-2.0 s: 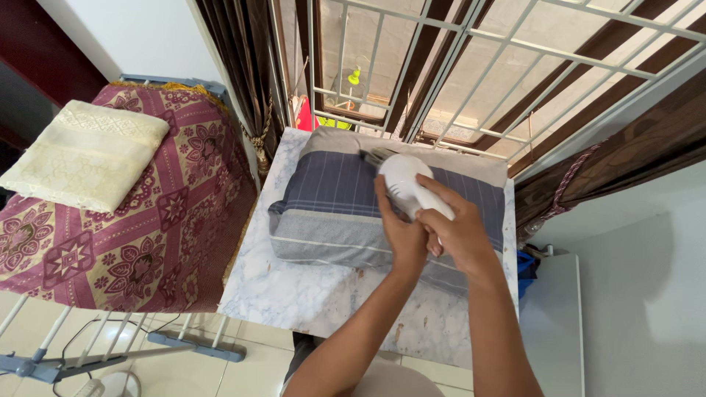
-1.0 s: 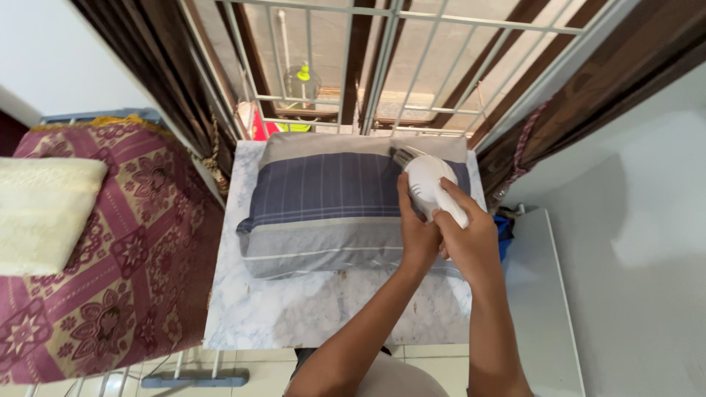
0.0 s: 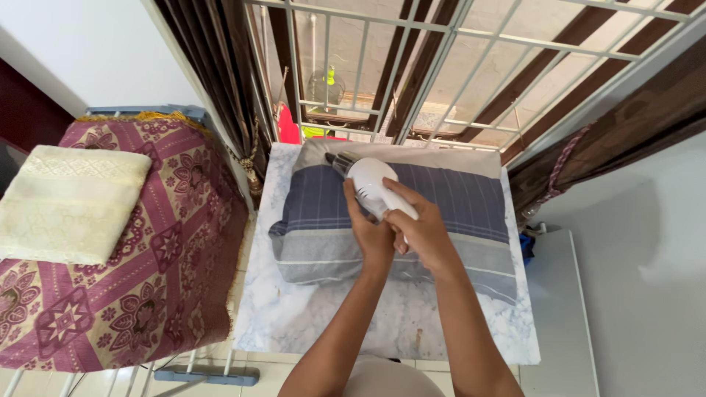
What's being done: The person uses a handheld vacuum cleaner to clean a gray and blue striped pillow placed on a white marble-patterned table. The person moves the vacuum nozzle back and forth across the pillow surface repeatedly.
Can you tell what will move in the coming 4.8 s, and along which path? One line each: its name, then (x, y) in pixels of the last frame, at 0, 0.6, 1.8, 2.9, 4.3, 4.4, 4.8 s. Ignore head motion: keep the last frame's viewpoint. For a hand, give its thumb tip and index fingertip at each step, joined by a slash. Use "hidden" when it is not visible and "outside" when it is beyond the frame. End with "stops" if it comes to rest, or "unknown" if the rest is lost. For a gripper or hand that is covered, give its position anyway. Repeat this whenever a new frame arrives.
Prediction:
white handheld vacuum cleaner: (372, 183) (365, 175) (442, 207) (379, 218) (410, 213) (392, 214) (350, 222)
left hand: (393, 214)/(350, 182) (385, 204)/(342, 174) (459, 240)/(415, 201) (410, 249)/(354, 218) (430, 248)/(383, 213) (415, 247)/(365, 216) (376, 247)/(325, 223)
right hand: (389, 215)/(384, 183) (381, 206)/(381, 177) (463, 257)/(455, 215) (413, 265)/(394, 224) (434, 269)/(417, 225) (418, 267)/(400, 225) (375, 264)/(355, 228)

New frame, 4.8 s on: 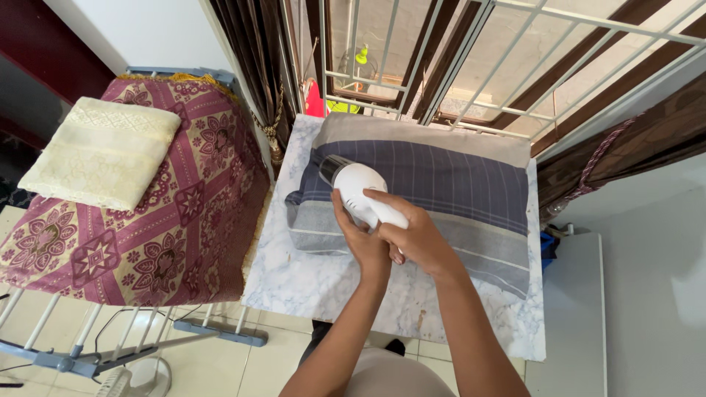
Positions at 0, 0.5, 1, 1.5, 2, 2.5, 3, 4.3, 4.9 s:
white handheld vacuum cleaner: (361, 190) (415, 183) (510, 213) (519, 224) (478, 221) (377, 214) (368, 218) (432, 268) (303, 283)
left hand: (386, 219)/(336, 189) (436, 216)/(390, 179) (517, 255)/(481, 198) (529, 263)/(486, 210) (493, 259)/(448, 209) (401, 254)/(350, 213) (391, 258)/(343, 218) (450, 309)/(400, 255) (325, 306)/(280, 274)
right hand: (382, 232)/(365, 195) (440, 230)/(433, 188) (517, 268)/(520, 226) (529, 283)/(535, 234) (492, 287)/(491, 229) (389, 279)/(385, 223) (389, 286)/(382, 228) (442, 353)/(442, 285) (315, 348)/(310, 290)

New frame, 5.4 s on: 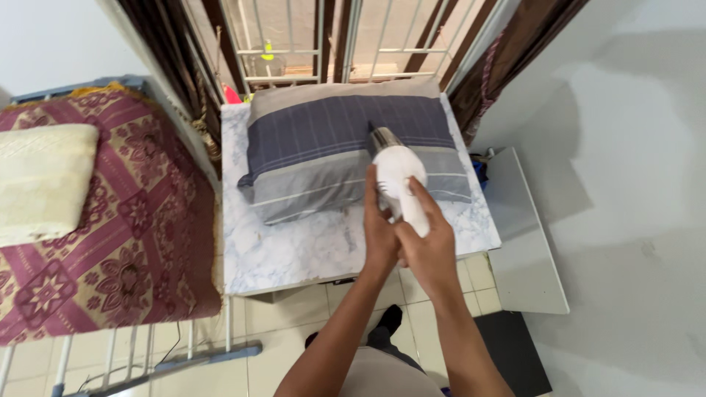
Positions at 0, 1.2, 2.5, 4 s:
white handheld vacuum cleaner: (398, 172) (293, 178) (302, 182) (301, 147)
left hand: (412, 213)/(371, 166) (317, 207)/(270, 181) (337, 207)/(282, 193) (320, 172)/(280, 151)
right hand: (401, 229)/(410, 181) (312, 222)/(298, 181) (340, 216)/(313, 181) (321, 177)/(313, 140)

